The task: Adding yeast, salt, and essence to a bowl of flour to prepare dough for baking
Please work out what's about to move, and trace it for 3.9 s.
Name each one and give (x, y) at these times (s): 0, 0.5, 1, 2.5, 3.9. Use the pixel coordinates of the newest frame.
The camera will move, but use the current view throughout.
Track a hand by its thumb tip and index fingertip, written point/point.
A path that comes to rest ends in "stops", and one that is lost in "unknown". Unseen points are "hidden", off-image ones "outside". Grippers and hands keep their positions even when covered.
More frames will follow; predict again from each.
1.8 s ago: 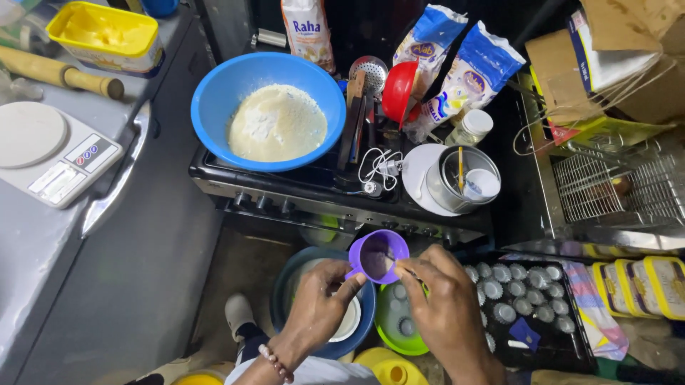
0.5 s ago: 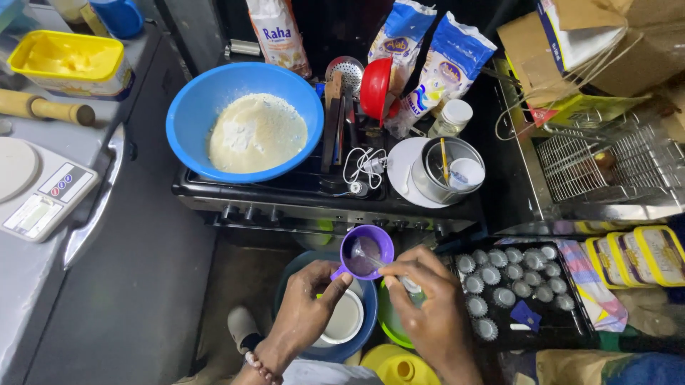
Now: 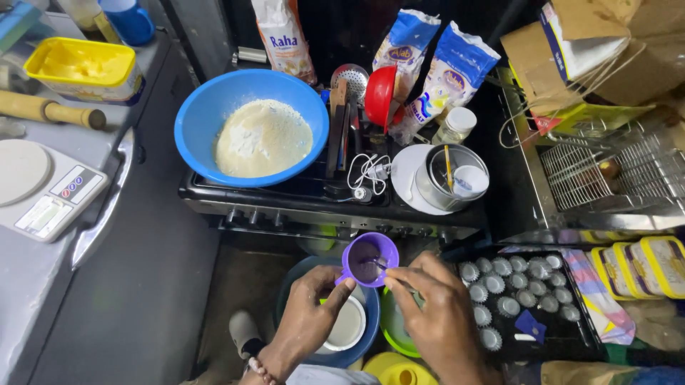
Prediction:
purple plastic cup: (370, 260) (372, 269) (377, 272) (371, 264) (377, 273)
metal spoon: (386, 269) (406, 284) (399, 276) (382, 279) (399, 266)
left hand: (354, 279)/(353, 287) (352, 284)/(352, 282) (357, 286)/(357, 286) (358, 287)/(363, 290) (362, 293)/(364, 291)
right hand: (389, 281)/(387, 269) (414, 283)/(408, 286) (402, 279)/(402, 275) (390, 288)/(385, 291) (397, 269)/(394, 270)

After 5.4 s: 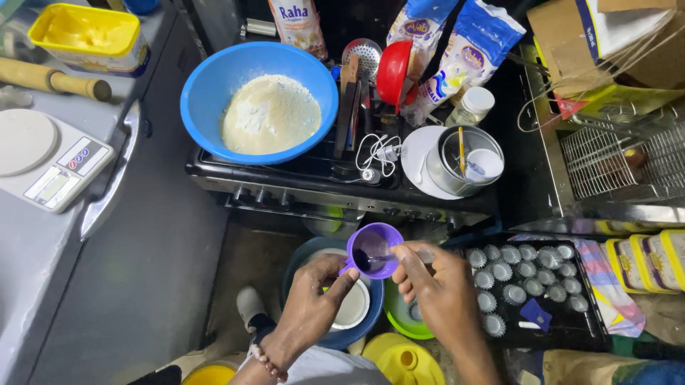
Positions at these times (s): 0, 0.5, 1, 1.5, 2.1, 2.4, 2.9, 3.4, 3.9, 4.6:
purple plastic cup: (376, 251) (319, 229) (137, 155) outside outside outside (20, 71) (25, 62) (9, 57) (9, 57)
metal spoon: (390, 258) (341, 235) (118, 158) outside outside outside (9, 50) (39, 44) (30, 56) (57, 64)
left hand: (358, 268)/(361, 275) (310, 248)/(318, 250) (149, 185)/(170, 195) (8, 143)/(38, 147) outside outside (48, 110)/(75, 115) (59, 96)/(83, 102) (43, 95)/(57, 100) (26, 105)/(39, 111)
right hand: (398, 250)/(387, 260) (370, 247)/(362, 235) (208, 190)/(195, 186) (100, 102)/(112, 100) (33, 94)/(42, 95) (54, 94)/(58, 98) (93, 78)/(97, 81) (110, 69)/(115, 74) (92, 78)/(99, 80) (119, 70)/(134, 72)

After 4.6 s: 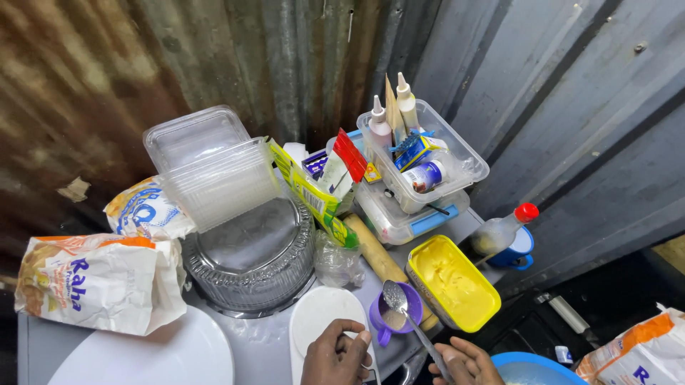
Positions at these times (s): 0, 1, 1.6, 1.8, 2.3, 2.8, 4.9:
metal spoon: (417, 330) (411, 323) (411, 323) (411, 323) (407, 312) (410, 316) hidden
left hand: (365, 333)/(366, 336) outside outside outside (353, 373)/outside (374, 375)/outside unknown
right hand: (449, 349)/(452, 342) outside outside outside/(452, 354) (425, 347)/(418, 334) (428, 347)/(416, 339) outside

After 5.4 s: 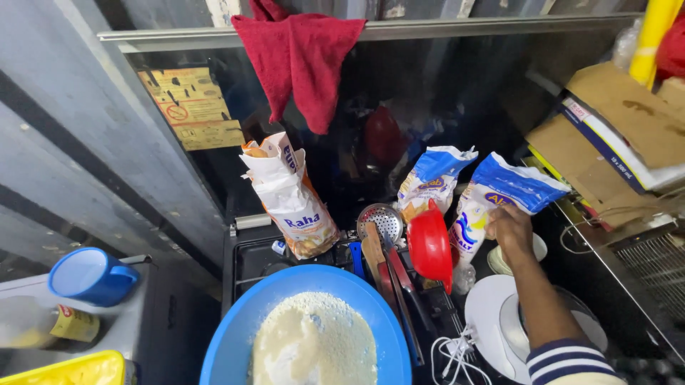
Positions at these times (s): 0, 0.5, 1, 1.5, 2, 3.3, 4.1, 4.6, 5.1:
white Kensalt salt bag: (471, 228) (511, 212) outside outside outside outside outside outside outside
right hand: (492, 217)/(492, 217) (554, 185)/(558, 190) (439, 359)/(446, 384) outside/(399, 365) outside/(425, 352) outside/(415, 368) outside/(408, 358) outside/(412, 360) outside/(405, 360)

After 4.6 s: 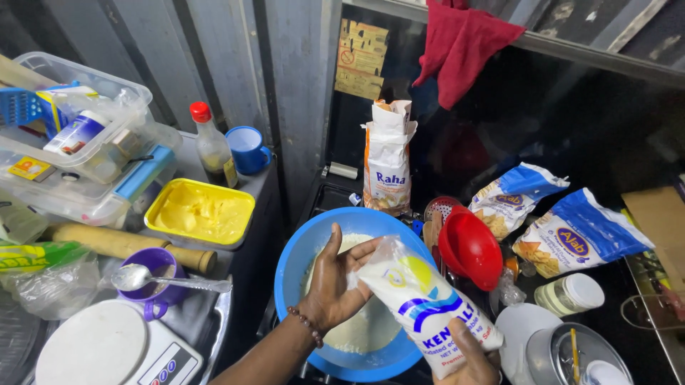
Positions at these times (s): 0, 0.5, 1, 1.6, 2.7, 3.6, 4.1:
white Kensalt salt bag: (427, 306) (430, 306) (428, 308) (420, 304) (426, 310) (434, 306) (413, 318)
left hand: (337, 224)/(390, 239) (337, 225)/(390, 241) (341, 228)/(393, 246) (335, 215)/(393, 226) (344, 214)/(397, 224) (343, 218)/(394, 227) (350, 211)/(407, 218)
right hand: (458, 320)/(461, 296) (468, 320)/(451, 300) (453, 325)/(463, 302) (454, 319)/(443, 300) (466, 334)/(451, 305) (479, 319)/(459, 293) (444, 324)/(424, 303)

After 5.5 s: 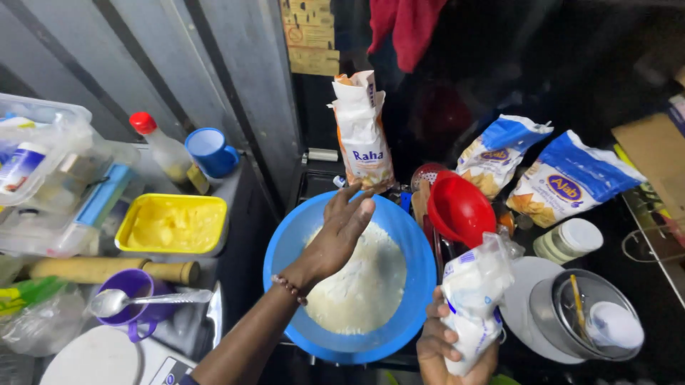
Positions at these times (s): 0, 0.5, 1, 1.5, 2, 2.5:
white Kensalt salt bag: (474, 303) (418, 296) (415, 309) (497, 283) (530, 245) (536, 192)
left hand: (369, 203)/(374, 189) (402, 257)/(456, 232) (442, 261)/(448, 272) (487, 260)/(495, 265) (405, 213)/(407, 214) (322, 220)/(333, 234)
right hand: (493, 322)/(438, 290) (446, 315)/(405, 296) (433, 303)/(378, 303) (476, 289)/(495, 261) (557, 230)/(552, 248) (554, 185)/(561, 180)

